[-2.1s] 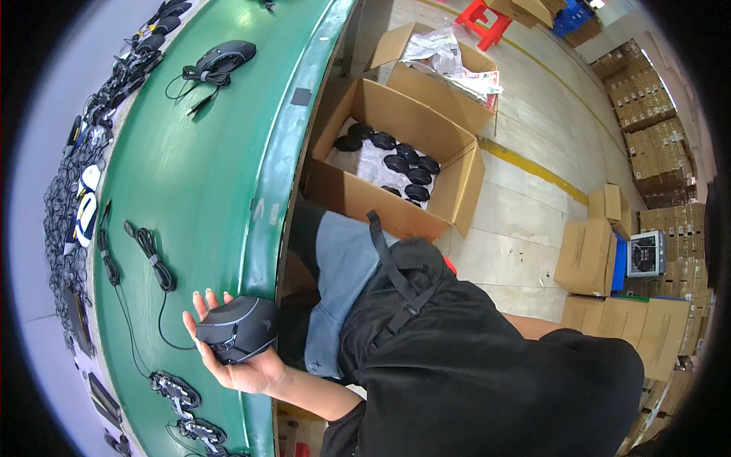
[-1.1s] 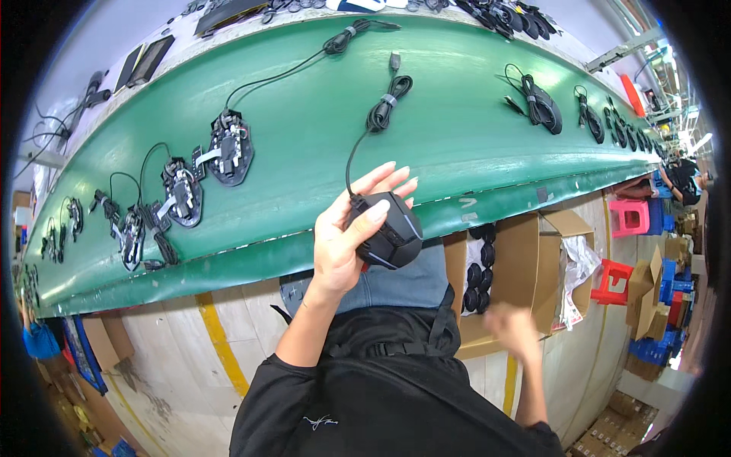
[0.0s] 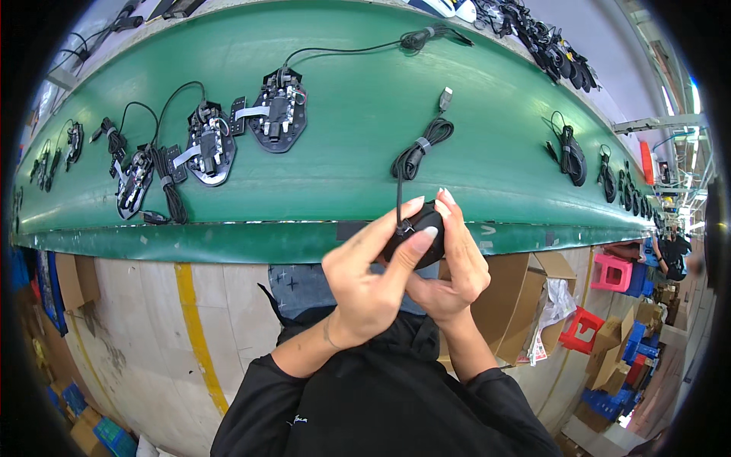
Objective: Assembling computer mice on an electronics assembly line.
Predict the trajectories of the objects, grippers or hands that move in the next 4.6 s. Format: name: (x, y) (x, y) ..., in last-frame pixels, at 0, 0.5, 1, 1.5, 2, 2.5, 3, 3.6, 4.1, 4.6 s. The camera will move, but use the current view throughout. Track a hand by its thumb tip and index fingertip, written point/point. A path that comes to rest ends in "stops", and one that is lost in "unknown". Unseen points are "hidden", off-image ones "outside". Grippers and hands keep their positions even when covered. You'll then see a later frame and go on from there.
black wired mouse: (413, 235) (383, 232) (387, 248) (396, 205) (388, 210) (388, 213) (376, 213) (385, 235) (470, 170) (539, 135)
left hand: (421, 234)/(414, 203) (301, 215)/(328, 185) (370, 302)/(394, 240) (357, 206)/(346, 164) (373, 214)/(355, 173) (379, 212)/(368, 182) (335, 213)/(333, 171) (380, 246)/(386, 205) (383, 188)/(399, 180) (233, 159)/(221, 123)
right hand: (394, 241)/(439, 200) (406, 272)/(424, 214) (443, 211)/(411, 224) (426, 227)/(448, 188) (426, 215)/(434, 202) (418, 216)/(434, 202) (400, 249)/(423, 196) (390, 281)/(421, 204) (494, 190)/(493, 158) (544, 130)/(560, 132)

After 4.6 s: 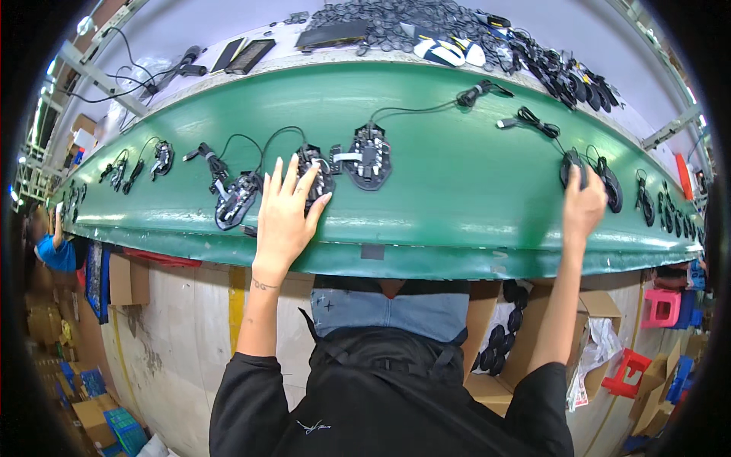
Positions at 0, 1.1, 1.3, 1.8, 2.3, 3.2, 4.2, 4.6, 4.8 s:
black wired mouse: (572, 171) (588, 182) stops
wired mouse base with circuit board: (369, 157) (369, 157) (369, 157) (369, 157) (405, 171) (396, 224) stops
wired mouse base with circuit board: (314, 174) (314, 174) (314, 174) (112, 183) (131, 178) stops
wired mouse base with circuit board: (236, 201) (229, 189) (206, 182) (171, 135) stops
wired mouse base with circuit board: (163, 157) (144, 164) (138, 165) (129, 172) hidden hidden hidden hidden hidden
left hand: (323, 194)/(315, 164) (154, 168)/(155, 158) (145, 170)/(146, 160) (109, 183)/(114, 185) (189, 198)/(197, 190) (398, 199)/(397, 181) (409, 241)/(395, 181) (392, 247)/(393, 180) (394, 245)/(400, 185)
right hand: (575, 166)/(590, 166) (241, 199)/(231, 183) (215, 186)/(206, 174) (140, 201)/(126, 190) (389, 203)/(409, 162) (398, 261)/(409, 208) (407, 250)/(415, 239) stops

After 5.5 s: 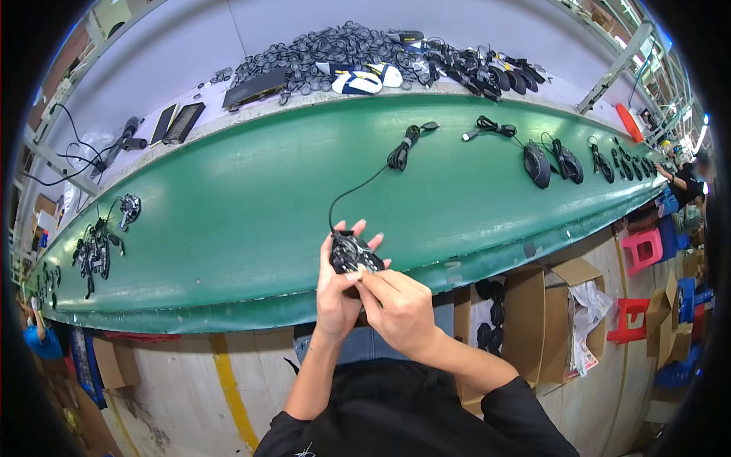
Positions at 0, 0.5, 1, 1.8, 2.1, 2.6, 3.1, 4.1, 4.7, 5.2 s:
wired mouse base with circuit board: (355, 260) (361, 259) (332, 271) (371, 265) (361, 266) (365, 264) (354, 268) (373, 276) (379, 271) (380, 271)
black mouse top shell: hidden hidden hidden (533, 316) (437, 228) (417, 245) (367, 263) (379, 272) stops
left hand: (357, 275)/(344, 222) (349, 260)/(333, 211) (328, 281)/(297, 220) (319, 239)/(353, 221) (321, 238)/(349, 220) (332, 239)/(368, 215) (342, 250)/(356, 211) (356, 259)/(359, 242) (357, 261)/(362, 242) (350, 258)/(357, 242)
right hand: (363, 289)/(364, 271) (432, 300)/(444, 286) (402, 255)/(405, 253) (527, 338)/(538, 294) (460, 231)/(432, 207) (411, 260)/(420, 214) (368, 289)/(369, 230) (370, 286)/(379, 238) (373, 297)/(378, 243) (375, 287)/(378, 235)

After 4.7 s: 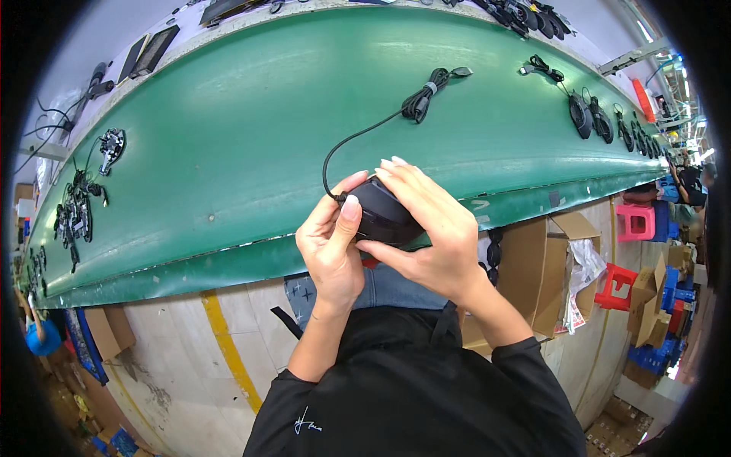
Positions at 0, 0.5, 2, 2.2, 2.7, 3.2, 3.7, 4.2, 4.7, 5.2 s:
wired mouse base with circuit board: (383, 215) (381, 215) (386, 232) (386, 231) (390, 234) (385, 240) (381, 233) (390, 235) (402, 239) (393, 215)
black mouse top shell: (385, 209) (384, 208) (388, 231) (388, 229) (391, 232) (385, 239) (381, 233) (390, 235) (402, 238) (393, 210)
left hand: (354, 198)/(359, 173) (344, 193)/(353, 172) (359, 221)/(374, 197) (351, 214)/(365, 189) (371, 228)/(370, 194) (332, 228)/(355, 199) (307, 224)/(336, 193) (324, 241)/(339, 197) (373, 276)/(365, 181) (381, 244)/(369, 193)
right hand: (372, 243)/(382, 175) (374, 229)/(383, 166) (394, 239)/(386, 207) (387, 261)/(398, 193) (395, 252)/(406, 199) (397, 263)/(420, 214) (405, 267)/(416, 196) (427, 261)/(421, 209) (457, 224)/(417, 213) (443, 222)/(409, 194)

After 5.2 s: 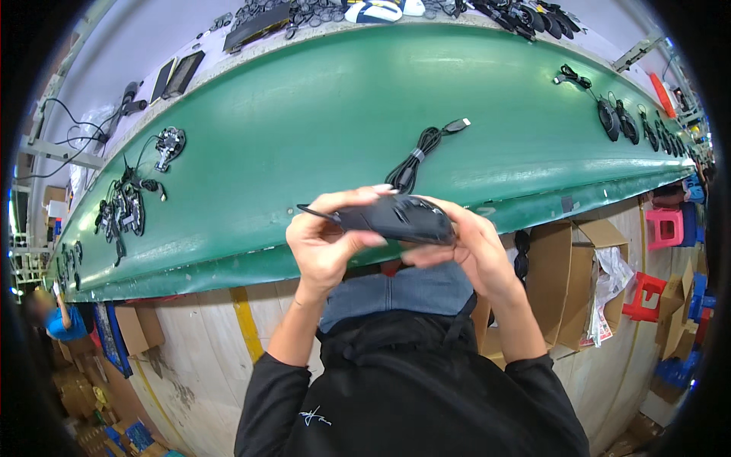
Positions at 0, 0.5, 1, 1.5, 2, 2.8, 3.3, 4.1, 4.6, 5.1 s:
wired mouse base with circuit board: (396, 222) (402, 215) (399, 204) (409, 213) (392, 232) (375, 240) (390, 211) (376, 222) (371, 231) (361, 237)
black mouse top shell: (396, 217) (403, 207) (399, 198) (409, 209) (392, 231) (374, 236) (390, 211) (377, 219) (370, 228) (359, 235)
left hand: (384, 246)/(372, 202) (381, 214)/(360, 184) (391, 206)/(371, 181) (370, 241)/(372, 193) (354, 241)/(361, 214) (361, 255)/(357, 216) (368, 213)/(373, 200) (321, 218)/(343, 200) (348, 253)/(333, 211) (306, 220)/(328, 207)
right hand: (442, 228)/(416, 203) (425, 218)/(432, 179) (426, 201)/(429, 186) (439, 246)/(443, 178) (415, 267)/(422, 217) (372, 245)/(386, 212) (392, 231)/(398, 189) (387, 249)/(400, 190) (367, 262)/(379, 182) (389, 247)/(359, 222)

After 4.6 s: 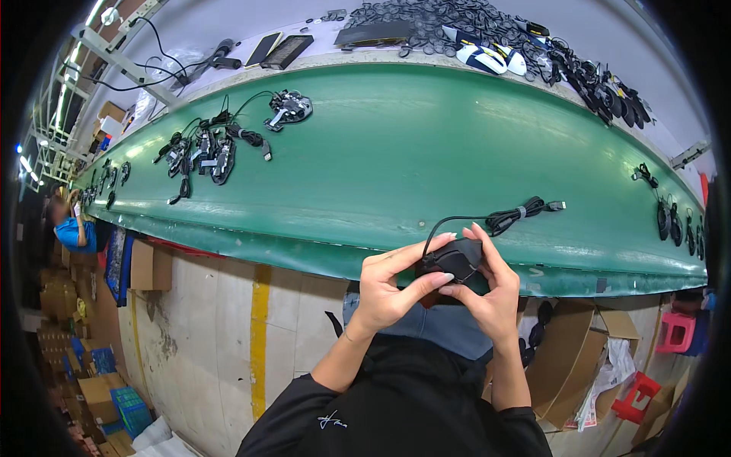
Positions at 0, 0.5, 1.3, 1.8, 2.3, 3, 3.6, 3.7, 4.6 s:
wired mouse base with circuit board: (455, 262) (443, 265) (605, 187) (604, 203) stops
wired mouse base with circuit board: (290, 107) (290, 107) (290, 107) (290, 107) (290, 107) (290, 107) (290, 107) (290, 107) (339, 182)
black mouse top shell: (455, 259) (443, 262) (605, 187) (604, 203) stops
left hand: (441, 274)/(443, 235) (410, 234)/(428, 230) (416, 237)/(418, 229) (413, 237)/(416, 229) (399, 244)/(402, 234) (406, 248)/(410, 238) (305, 215)/(303, 202) (265, 193)/(249, 167) (337, 190)/(357, 177)
right hand: (444, 287)/(475, 223) (466, 280)/(460, 251) (605, 200)/(616, 176) unknown

